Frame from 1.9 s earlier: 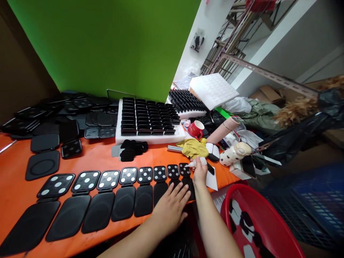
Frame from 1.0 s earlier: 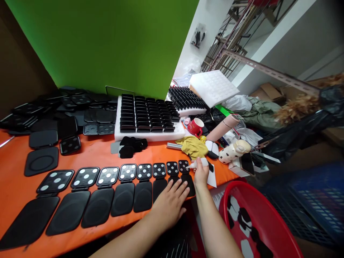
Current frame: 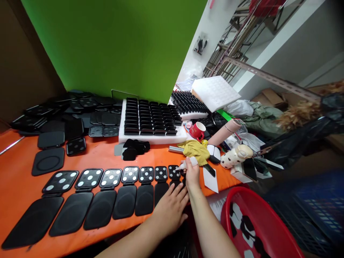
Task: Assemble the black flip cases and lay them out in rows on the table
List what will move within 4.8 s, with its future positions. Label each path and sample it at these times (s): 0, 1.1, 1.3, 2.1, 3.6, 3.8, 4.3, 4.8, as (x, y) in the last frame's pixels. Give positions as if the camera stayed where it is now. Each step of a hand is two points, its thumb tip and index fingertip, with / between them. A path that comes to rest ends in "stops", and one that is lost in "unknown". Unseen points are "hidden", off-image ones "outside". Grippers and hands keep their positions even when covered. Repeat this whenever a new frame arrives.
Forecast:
small white glue bottle: (189, 163) (173, 166) (174, 165) (158, 165) (143, 160) (141, 160) (121, 167) (121, 161)
left hand: (191, 217)/(192, 194) (157, 220)/(165, 207) (157, 216)/(165, 207) (156, 217)/(165, 207) (121, 218)/(131, 208) (120, 217)/(130, 209) stops
right hand: (188, 158)/(184, 161) (171, 161)/(169, 165) (173, 159)/(170, 163) (156, 160)/(154, 165) (139, 155)/(138, 160) (138, 154)/(138, 159) (116, 164)/(118, 166) (116, 156)/(118, 160)

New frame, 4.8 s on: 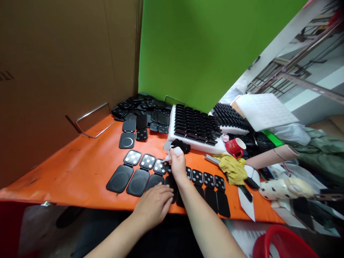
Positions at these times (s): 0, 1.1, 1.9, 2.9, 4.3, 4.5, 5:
small white glue bottle: (174, 154) (161, 148) (144, 144) hidden (157, 134) stops
black square cover plate: hidden hidden hidden hidden (235, 179) (228, 182) (229, 181)
left hand: (171, 198)/(176, 196) (150, 189)/(155, 186) (149, 188)/(154, 188) (150, 190)/(154, 187) (202, 212)/(207, 205) (231, 232)/(235, 212) (228, 227)/(231, 204)
right hand: (172, 149)/(170, 152) (157, 143)/(155, 147) (139, 140)/(139, 143) unknown

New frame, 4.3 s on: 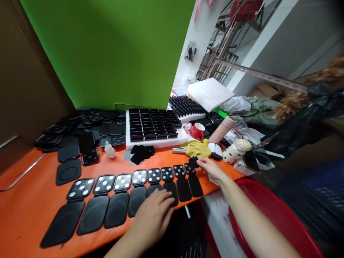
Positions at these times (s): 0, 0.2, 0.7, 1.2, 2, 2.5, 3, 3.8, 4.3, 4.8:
black square cover plate: (194, 163) (191, 168) stops
black square cover plate: hidden hidden hidden hidden hidden hidden hidden hidden (148, 149) (179, 170)
left hand: (170, 209)/(174, 199) (201, 211)/(202, 191) (201, 207)/(200, 185) (200, 206)/(199, 185) unknown
right hand: (196, 160)/(199, 164) (195, 166)/(198, 170) (194, 165)/(197, 169) (194, 165)/(197, 169) (193, 165)/(196, 169) (194, 164)/(195, 166) (196, 172)/(188, 165) (143, 164)/(135, 160) (153, 156)/(155, 157) (183, 168)/(187, 172)

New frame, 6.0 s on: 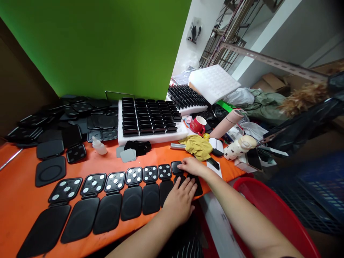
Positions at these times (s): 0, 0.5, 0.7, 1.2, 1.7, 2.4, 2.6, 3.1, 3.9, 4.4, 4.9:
black square cover plate: hidden hidden hidden hidden hidden hidden (152, 157) (179, 171) (166, 173) stops
right hand: (178, 166)/(184, 168) (161, 155)/(161, 153) (139, 160)/(137, 152) (132, 157)/(130, 153) (131, 164)/(135, 156) (139, 154)/(137, 149) (154, 153)/(151, 154) (186, 167)/(185, 169) (170, 168)/(170, 170) stops

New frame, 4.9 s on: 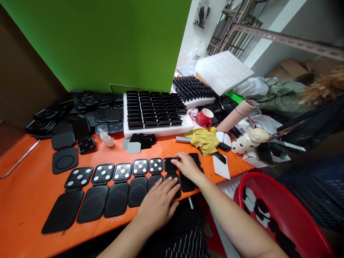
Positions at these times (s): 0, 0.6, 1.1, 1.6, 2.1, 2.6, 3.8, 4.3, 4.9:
black square cover plate: hidden hidden hidden hidden hidden hidden (151, 156) (154, 167) (154, 167)
right hand: (173, 160)/(173, 161) (173, 161)/(173, 160) (179, 162)/(173, 160) (179, 166)/(169, 162) (133, 153)/(132, 146) (133, 153)/(136, 145) (155, 151)/(157, 154) (156, 159)/(159, 163) (155, 160)/(158, 161)

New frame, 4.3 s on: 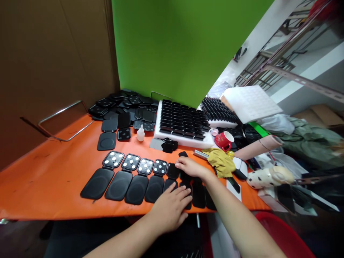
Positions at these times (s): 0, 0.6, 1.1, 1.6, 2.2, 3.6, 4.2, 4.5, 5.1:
black square cover plate: (183, 155) (183, 155) (183, 156) (184, 156) (185, 156) (160, 167) (160, 167) (160, 167) hidden
black square cover plate: hidden hidden hidden hidden hidden (185, 157) (184, 156) (186, 157) (149, 164)
left hand: (190, 216)/(195, 199) (191, 215)/(196, 199) (191, 215)/(196, 198) (187, 212)/(193, 198) (163, 202)/(170, 192) (165, 202)/(170, 191) (165, 201)/(170, 191) (165, 202)/(170, 192) (155, 198)/(160, 189)
right hand: (176, 164)/(178, 168) (175, 164)/(177, 166) (187, 159)/(183, 153) (185, 161)/(183, 153) (187, 156)/(187, 153) (161, 161)/(161, 162) (185, 161)/(182, 152) (184, 161)/(186, 154) (151, 155)/(152, 160)

